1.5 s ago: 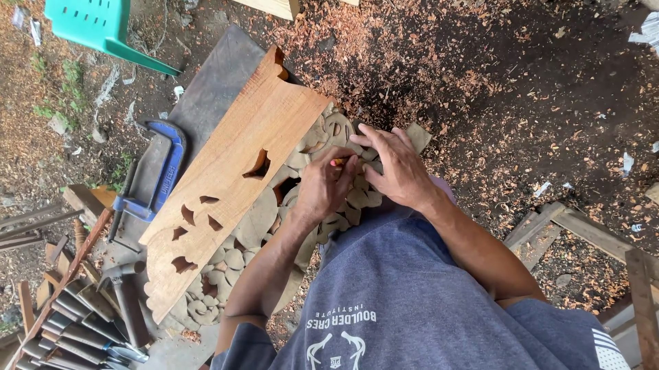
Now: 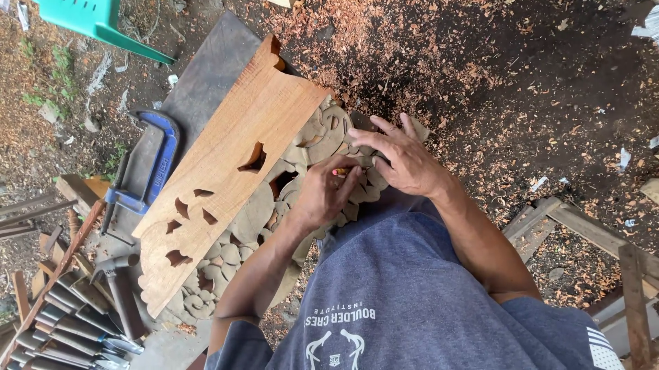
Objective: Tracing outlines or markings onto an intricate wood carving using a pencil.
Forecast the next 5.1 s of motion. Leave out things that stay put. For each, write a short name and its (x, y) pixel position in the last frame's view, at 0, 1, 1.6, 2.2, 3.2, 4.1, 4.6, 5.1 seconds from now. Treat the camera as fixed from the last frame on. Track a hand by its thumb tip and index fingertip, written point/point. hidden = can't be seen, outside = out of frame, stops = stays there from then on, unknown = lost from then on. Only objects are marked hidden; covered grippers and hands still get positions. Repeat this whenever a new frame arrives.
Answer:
yellow pencil: (341, 172) (330, 188) (323, 195) (297, 196) (292, 214) (300, 242) (288, 238) (285, 242)
left hand: (358, 171)/(357, 165) (348, 185)/(347, 177) (342, 191)/(341, 186) (315, 191)/(318, 186) (314, 212)/(313, 205) (311, 232)/(311, 229) (299, 226)/(299, 219) (298, 231)/(296, 228)
right hand: (374, 162)/(355, 146) (359, 177)/(368, 164) (360, 176)/(369, 164) (350, 182)/(356, 187) (349, 203)/(337, 187) stops

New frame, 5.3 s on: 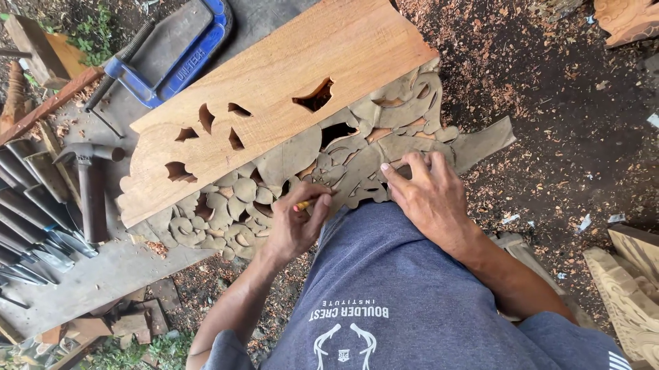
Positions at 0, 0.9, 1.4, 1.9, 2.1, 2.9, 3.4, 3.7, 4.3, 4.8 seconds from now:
yellow pencil: (303, 206) (168, 243) (151, 67) (123, 130) (113, 155) (139, 209) (146, 220) (146, 224) (139, 227) (139, 227)
grey-brown floral cut-out stencil: (316, 161) (316, 173) (268, 80) (297, 79) (306, 79) (307, 90) (296, 93) (280, 93) (273, 86) (274, 91)
wooden board with cut-out holes: (295, 124) (295, 124) (295, 124) (305, 134) (316, 133) (308, 140) (300, 141) (309, 141) stops
left hand: (326, 198)/(326, 194) (183, 224)/(187, 207) (149, 65)/(156, 61) unknown
right hand: (390, 189)/(384, 170) (461, 138)/(459, 121) (343, 171)/(328, 150) (406, 45)/outside (398, 50)/outside (433, 59)/(476, 12) (399, 57)/(412, 18) (228, 145)/(238, 90) (225, 152)/(237, 90) (227, 146)/(238, 90)

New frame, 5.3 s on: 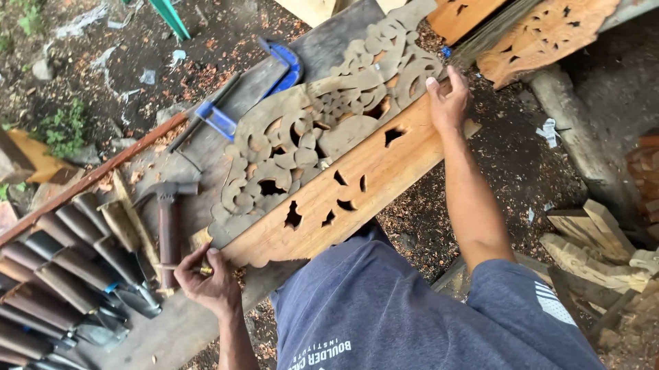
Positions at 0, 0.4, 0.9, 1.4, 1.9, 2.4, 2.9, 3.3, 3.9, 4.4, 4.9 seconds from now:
yellow pencil: (193, 269) (190, 267) (198, 262) (197, 257) (202, 258) (176, 258) (226, 194) (237, 194) (229, 196) (228, 201) (242, 202)
grey-brown floral cut-out stencil: (329, 118) (334, 118) (337, 112) (339, 112) (339, 110) (346, 100) stops
left hand: (211, 248)/(199, 250) (213, 248)/(200, 251) (216, 244)/(206, 246) (215, 239)/(206, 240) (220, 238)/(209, 239) (193, 236)/(177, 234) (240, 181)/(238, 180) (248, 183)/(244, 183) (242, 188)/(240, 189) (244, 189)/(242, 189) (258, 192)/(252, 193)
right hand: (429, 81)/(449, 65) (440, 75)/(452, 64) (446, 72)/(450, 62) (453, 72)/(457, 61) (290, 177)/(287, 171) (294, 177)/(269, 183) (290, 187)/(260, 178) stops

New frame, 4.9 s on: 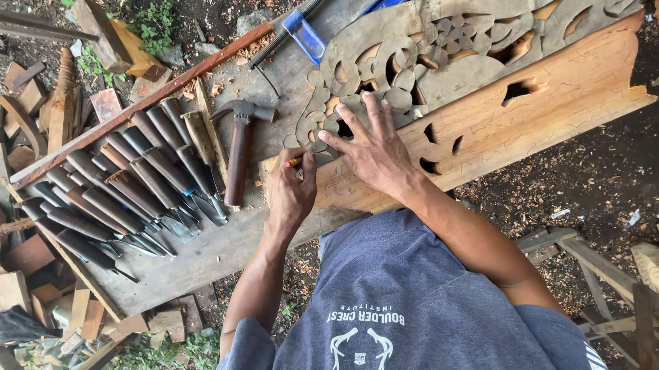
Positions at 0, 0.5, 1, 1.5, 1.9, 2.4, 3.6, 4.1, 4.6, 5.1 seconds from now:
yellow pencil: (295, 161) (309, 169) (304, 152) (313, 158) (315, 157) (305, 139) (298, 127) (293, 124) (312, 110) (313, 117)
left hand: (312, 155)/(307, 153) (326, 159)/(322, 155) (321, 144)/(318, 141) (328, 147)/(325, 142) (329, 148)/(327, 148) (323, 131)/(321, 129) (315, 120)/(312, 119) (308, 115)/(307, 115) (328, 103)/(325, 99) (331, 107)/(328, 103)
right hand: (346, 156)/(323, 136) (337, 157)/(325, 136) (338, 154)/(335, 134) (342, 149)/(336, 131) (341, 148)/(335, 132) (342, 149)/(336, 129) (341, 150)/(330, 127) (343, 157)/(333, 131) (343, 157)/(334, 128) (344, 156)/(339, 127)

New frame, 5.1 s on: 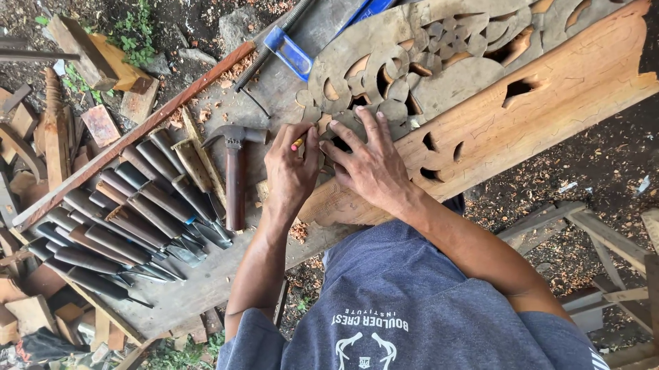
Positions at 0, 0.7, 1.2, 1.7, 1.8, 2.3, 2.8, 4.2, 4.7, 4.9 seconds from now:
yellow pencil: (298, 143) (300, 152) (300, 145) (295, 137) (294, 139) (303, 136) (287, 123) (303, 108) (300, 117) (299, 118)
left hand: (315, 130)/(311, 126) (315, 142)/(311, 137) (318, 138)/(315, 133) (316, 133)/(314, 127) (315, 135)/(312, 131) (323, 131)/(320, 124) (308, 117)/(306, 114) (322, 99)/(318, 99) (314, 104)/(315, 103) (315, 105)/(316, 104)
right hand: (336, 174)/(327, 146) (335, 171)/(326, 146) (335, 171)/(332, 142) (333, 172)/(332, 145) (333, 172)/(332, 145) (333, 173)/(332, 146) (333, 173)/(333, 132) (336, 174)/(337, 121) (346, 164)/(349, 122) (378, 115)/(374, 96)

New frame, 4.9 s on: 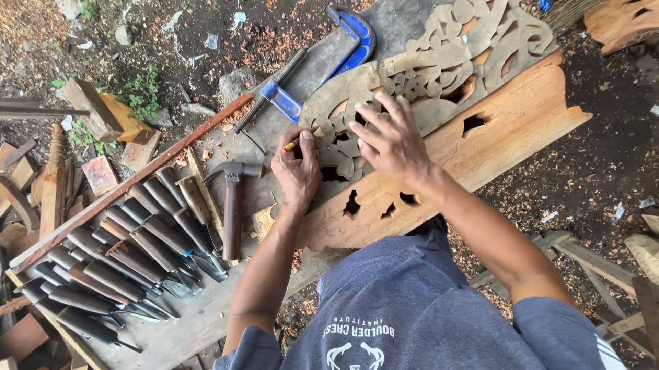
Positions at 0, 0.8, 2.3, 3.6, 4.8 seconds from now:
yellow pencil: (292, 144) (309, 102) (323, 99) (306, 119) (315, 144)
left hand: (306, 132)/(307, 132) (329, 92)/(328, 88) (344, 97)/(338, 97) (328, 113)/(324, 116) (334, 135)/(332, 136)

